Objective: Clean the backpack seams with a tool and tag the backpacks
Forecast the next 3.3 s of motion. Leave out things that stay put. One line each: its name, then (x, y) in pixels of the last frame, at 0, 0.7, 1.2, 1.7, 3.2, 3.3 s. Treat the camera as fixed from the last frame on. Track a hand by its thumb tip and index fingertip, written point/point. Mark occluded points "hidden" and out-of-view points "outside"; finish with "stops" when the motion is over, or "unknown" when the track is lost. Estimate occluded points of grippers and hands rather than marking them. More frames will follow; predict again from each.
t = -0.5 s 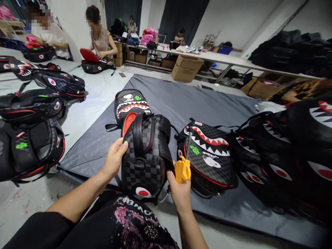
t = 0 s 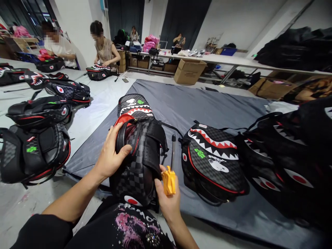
black checkered shark backpack: (138, 162) (130, 160) (130, 163) (128, 163) (133, 160) (132, 159)
yellow air blow gun: (169, 182) (167, 135) (161, 136) (156, 141) (152, 163) hidden
left hand: (130, 144)/(122, 124) (108, 138)/(108, 126) (110, 139)/(111, 132) (122, 129)/(121, 124) (109, 136)/(111, 135) (108, 135)/(110, 135)
right hand: (157, 180)/(162, 168) (153, 140)/(155, 131) (153, 140)/(150, 139) (147, 146)/(148, 142) (143, 170)/(143, 162) unknown

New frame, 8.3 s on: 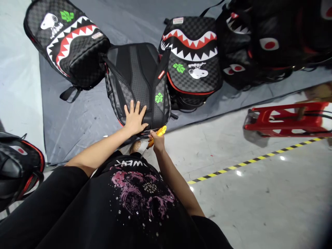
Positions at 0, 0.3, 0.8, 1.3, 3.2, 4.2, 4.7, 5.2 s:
black checkered shark backpack: (137, 86) (138, 91) (131, 89) (130, 91) (83, 115) (85, 115) (75, 111) (73, 110)
yellow air blow gun: (160, 132) (178, 132) (158, 111) (155, 112) (58, 129) (77, 62) (68, 125) (56, 125)
left hand: (148, 124)/(146, 106) (149, 139)/(148, 143) (138, 129)/(137, 133) (131, 130)/(130, 131) (54, 131)/(54, 125) (59, 127)/(62, 120) (50, 131)/(53, 127) (50, 123)/(54, 128)
right hand: (150, 129)/(155, 132) (168, 127)/(170, 128) (148, 115)/(154, 113) (144, 116)/(150, 115) (45, 135)/(70, 133) (72, 70)/(86, 66) (61, 130)/(72, 127) (46, 130)/(60, 130)

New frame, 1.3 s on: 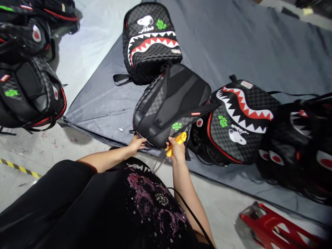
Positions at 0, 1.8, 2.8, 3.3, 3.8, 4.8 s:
black checkered shark backpack: (171, 107) (120, 99) (123, 100) (118, 92) (119, 90) (114, 75)
yellow air blow gun: (179, 140) (106, 100) (150, 58) (105, 98) (99, 92) (112, 84)
left hand: (147, 138)/(145, 138) (89, 95)/(91, 89) (95, 94)/(100, 90) (86, 92)/(91, 91) (92, 87)/(92, 92) (73, 56)/(77, 56)
right hand: (168, 135)/(173, 138) (95, 98)/(108, 108) (141, 61)/(153, 64) (98, 98)/(105, 101) (90, 91)/(97, 98) (100, 82)/(106, 89)

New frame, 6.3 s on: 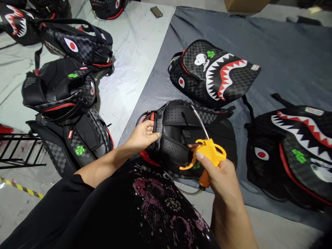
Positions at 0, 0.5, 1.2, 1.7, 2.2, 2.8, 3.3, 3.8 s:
black checkered shark backpack: (192, 138) (190, 143) (210, 162) (238, 164) (239, 163) (242, 164) (237, 160) (238, 158)
yellow air blow gun: (209, 154) (237, 197) (245, 218) outside (265, 237) outside outside (250, 229)
left hand: (162, 136)/(160, 128) (171, 144)/(167, 136) (181, 164)/(174, 155) (197, 174)/(188, 169) (180, 170)/(176, 166) (185, 171)/(185, 166) (213, 201)/(237, 184) (219, 177)/(220, 163)
right hand: (195, 153)/(191, 148) (217, 187)/(212, 181) (229, 207)/(222, 199) (280, 243)/(264, 231) (273, 232)/(247, 222) (290, 248)/(254, 230) outside/(250, 235) (252, 238)/(228, 225)

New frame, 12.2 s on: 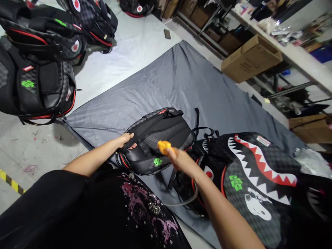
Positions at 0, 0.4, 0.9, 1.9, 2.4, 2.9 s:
black checkered shark backpack: (156, 140) (155, 143) (155, 141) (163, 146) (163, 142) (163, 140)
yellow air blow gun: (164, 147) (175, 160) (198, 183) (195, 192) (159, 197) (149, 174)
left hand: (134, 133)/(136, 138) (145, 153)/(147, 142) (157, 169)/(160, 161) (165, 166)/(163, 157) (136, 136)/(139, 140) (143, 133)/(149, 145)
right hand: (167, 148)/(167, 157) (182, 156)/(181, 161) (207, 179)/(205, 189) (197, 194)/(194, 198) (159, 199)/(157, 203) (148, 177)/(150, 178)

